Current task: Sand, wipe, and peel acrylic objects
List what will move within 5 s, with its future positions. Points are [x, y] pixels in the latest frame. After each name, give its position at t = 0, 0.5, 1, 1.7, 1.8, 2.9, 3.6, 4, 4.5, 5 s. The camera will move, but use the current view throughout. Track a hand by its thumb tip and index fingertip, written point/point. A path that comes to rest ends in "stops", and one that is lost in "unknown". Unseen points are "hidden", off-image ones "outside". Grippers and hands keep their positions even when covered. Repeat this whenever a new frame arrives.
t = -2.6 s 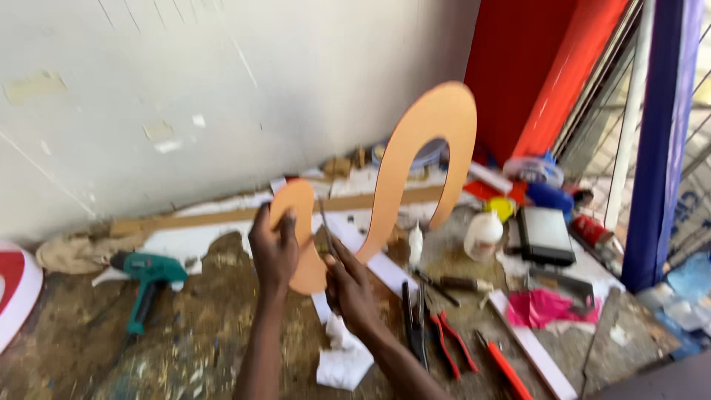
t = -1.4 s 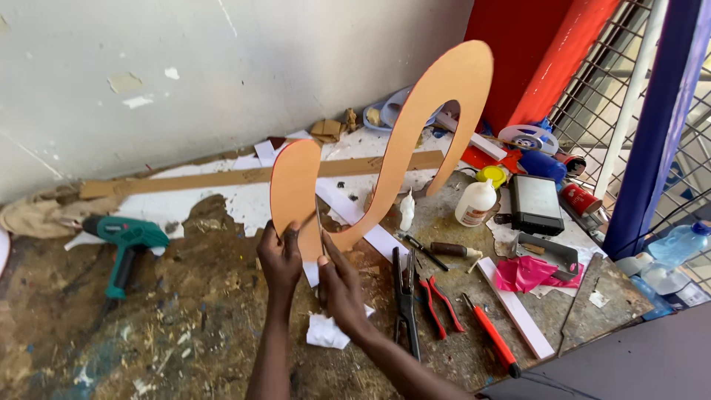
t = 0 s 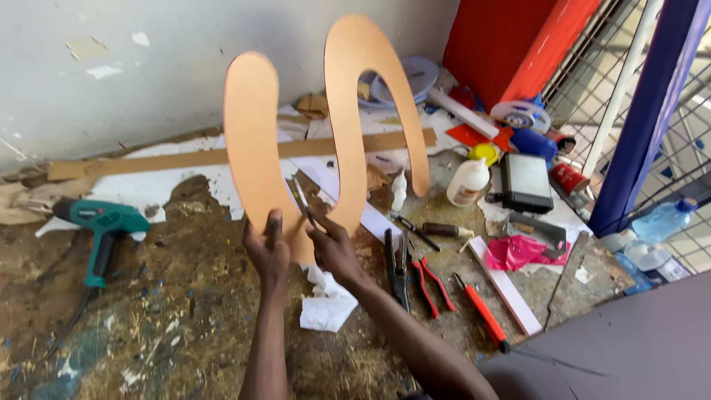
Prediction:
red acrylic letter S with tan backing: [350, 156] [355, 148] [345, 149] [354, 112] [343, 117] [399, 156] [380, 161] [326, 156] stops
flat metal hand file: [306, 208] [298, 216] [297, 205] [279, 188] [289, 168] [311, 157] [317, 144] [295, 135] [309, 124] [305, 132]
left hand: [279, 214]/[276, 210] [260, 203]/[260, 205] [288, 229]/[278, 223] [250, 202]/[251, 209] [235, 197]/[238, 204] [284, 191]/[275, 170] [280, 162]/[256, 147] [209, 125]/[198, 132] [259, 142]/[258, 138] [256, 136]/[248, 125]
right hand: [308, 228]/[307, 208] [299, 245]/[299, 225] [312, 245]/[307, 220] [285, 238]/[285, 203] [290, 208]/[286, 174] [306, 195]/[316, 156] [307, 188]/[321, 156] [285, 194]/[290, 158] [300, 157]/[306, 124] [305, 178]/[303, 146]

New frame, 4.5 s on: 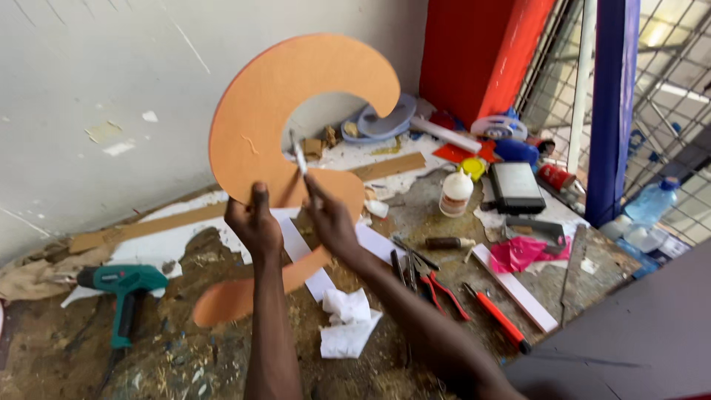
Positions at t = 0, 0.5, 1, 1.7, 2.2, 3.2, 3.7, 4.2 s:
red acrylic letter S with tan backing: [324, 186] [323, 188] [318, 184] [332, 186] [295, 195] [254, 243] [255, 246] [238, 247]
flat metal hand file: [303, 167] [300, 174] [332, 188] [319, 173] [347, 184] [313, 215] [349, 155] [334, 148]
left hand: [261, 189]/[260, 186] [258, 184]/[250, 176] [296, 180]/[289, 173] [306, 182]/[308, 186] [316, 203]/[321, 211] [318, 226]/[309, 224] [301, 222]/[292, 220] [316, 218]/[317, 217]
right hand: [299, 197]/[300, 167] [306, 215]/[300, 186] [340, 228]/[338, 203] [331, 221]/[326, 190] [346, 213]/[346, 185] [329, 256]/[322, 227] [343, 193]/[342, 163] [339, 188]/[333, 159]

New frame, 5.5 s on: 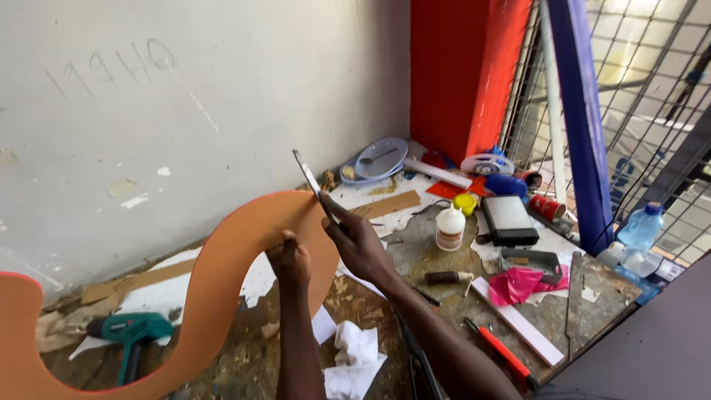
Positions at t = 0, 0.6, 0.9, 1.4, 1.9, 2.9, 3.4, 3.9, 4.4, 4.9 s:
red acrylic letter S with tan backing: [211, 300] [242, 286] [244, 291] [251, 295] [250, 304] [247, 301] [247, 306] [247, 302] [224, 303] [202, 305]
flat metal hand file: [313, 183] [288, 196] [292, 197] [296, 200] [353, 200] [356, 239] [374, 270] [371, 254] [365, 249] [370, 258]
left hand: [291, 251]/[293, 249] [287, 237]/[281, 221] [282, 226]/[291, 229] [282, 215]/[275, 205] [278, 224]/[271, 217] [277, 229]/[270, 227] [284, 226]/[286, 235] [331, 240]/[332, 245] [323, 237]/[319, 240] [299, 234]/[296, 233]
right hand: [329, 229]/[322, 205] [317, 248]/[301, 208] [309, 241]/[300, 209] [322, 227]/[312, 196] [349, 231]/[351, 207] [360, 273]/[360, 246] [371, 289]/[369, 268] [374, 284]/[372, 263] [374, 276]/[372, 255] [377, 288]/[376, 265]

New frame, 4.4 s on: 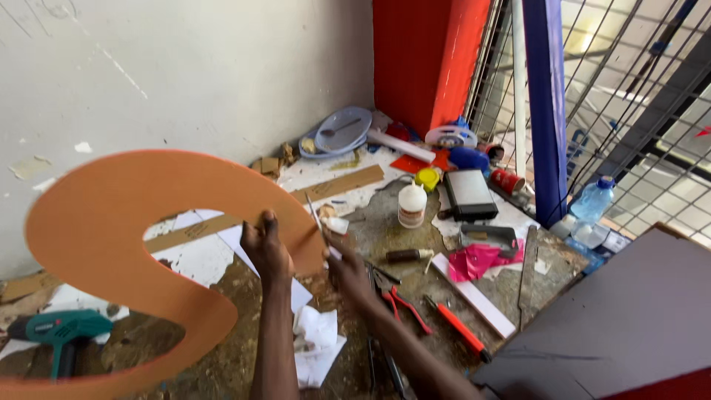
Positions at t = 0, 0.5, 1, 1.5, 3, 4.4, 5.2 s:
red acrylic letter S with tan backing: [156, 291] [126, 298] [114, 308] [113, 303] [174, 280] [139, 276] [154, 291]
flat metal hand file: [320, 226] [324, 236] [327, 220] [310, 218] [264, 166] [321, 216] [297, 149]
left hand: [273, 214]/[269, 216] [243, 211]/[240, 211] [213, 212]/[210, 219] [213, 202]/[204, 209] [285, 194]/[285, 189] [267, 189]/[242, 179] [250, 169]/[229, 164]
right hand: [329, 255]/[327, 231] [331, 268]/[331, 243] [328, 251]/[327, 228] [314, 254]/[316, 227] [282, 225]/[280, 186] [320, 240]/[321, 213] [304, 196]/[305, 170]

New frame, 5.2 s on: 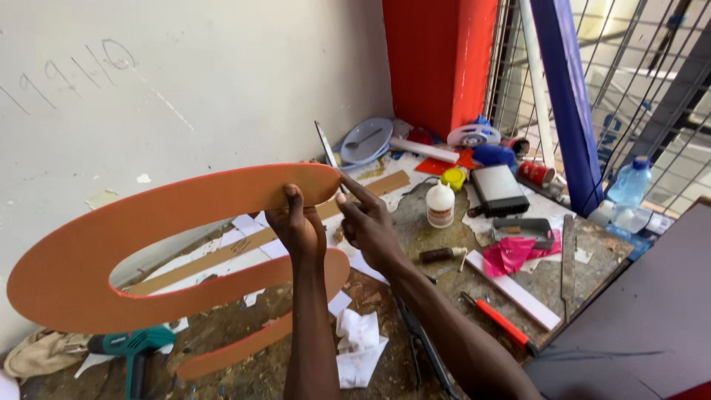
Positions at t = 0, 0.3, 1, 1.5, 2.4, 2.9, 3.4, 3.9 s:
red acrylic letter S with tan backing: [217, 291] [203, 310] [251, 274] [284, 223] [307, 218] [310, 236] [301, 205] [324, 203]
flat metal hand file: [331, 158] [326, 138] [271, 121] [231, 150] [224, 189] [208, 245] [241, 250] [260, 256]
left hand: [291, 178]/[272, 176] [316, 224]/[315, 238] [246, 174]/[234, 158] [222, 173]/[210, 178] [216, 246]/[221, 260] [194, 275]/[201, 288] [196, 280]/[206, 294] [223, 266]/[224, 277]
right hand: [340, 200]/[338, 176] [325, 174]/[323, 171] [302, 194]/[299, 154] [273, 207]/[261, 163] [251, 252]/[241, 223] [237, 291]/[227, 254] [256, 290]/[244, 261] [272, 286]/[267, 263]

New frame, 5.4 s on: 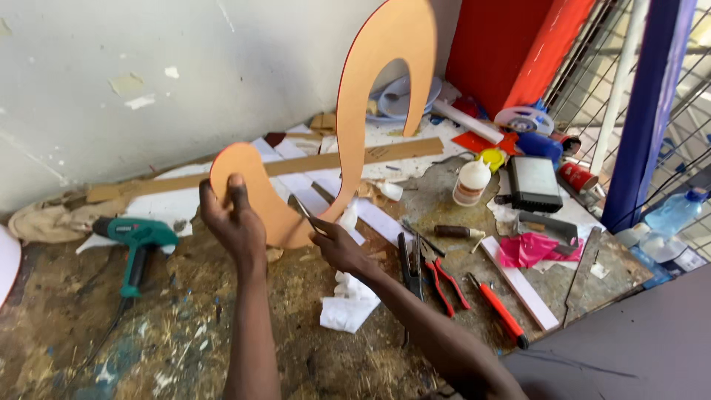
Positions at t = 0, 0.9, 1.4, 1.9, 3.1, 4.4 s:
red acrylic letter S with tan backing: [351, 144] [322, 171] [335, 183] [332, 184] [320, 180] [331, 175]
flat metal hand file: [306, 213] [381, 198] [336, 239] [445, 234] [451, 236] [451, 236]
crumpled white wiping cloth: [349, 302] [349, 302] [349, 302] [349, 302] [348, 265] [311, 325]
left hand: [237, 184]/[236, 185] [326, 241]/[336, 215] [283, 212]/[288, 209] [336, 286]/[333, 248] [304, 242]/[295, 224] [318, 237]/[303, 223]
right hand: [303, 240]/[298, 216] [380, 249]/[392, 217] [359, 278]/[355, 242] [444, 267]/[446, 245] [369, 269]/[369, 257] [337, 355]/[330, 345]

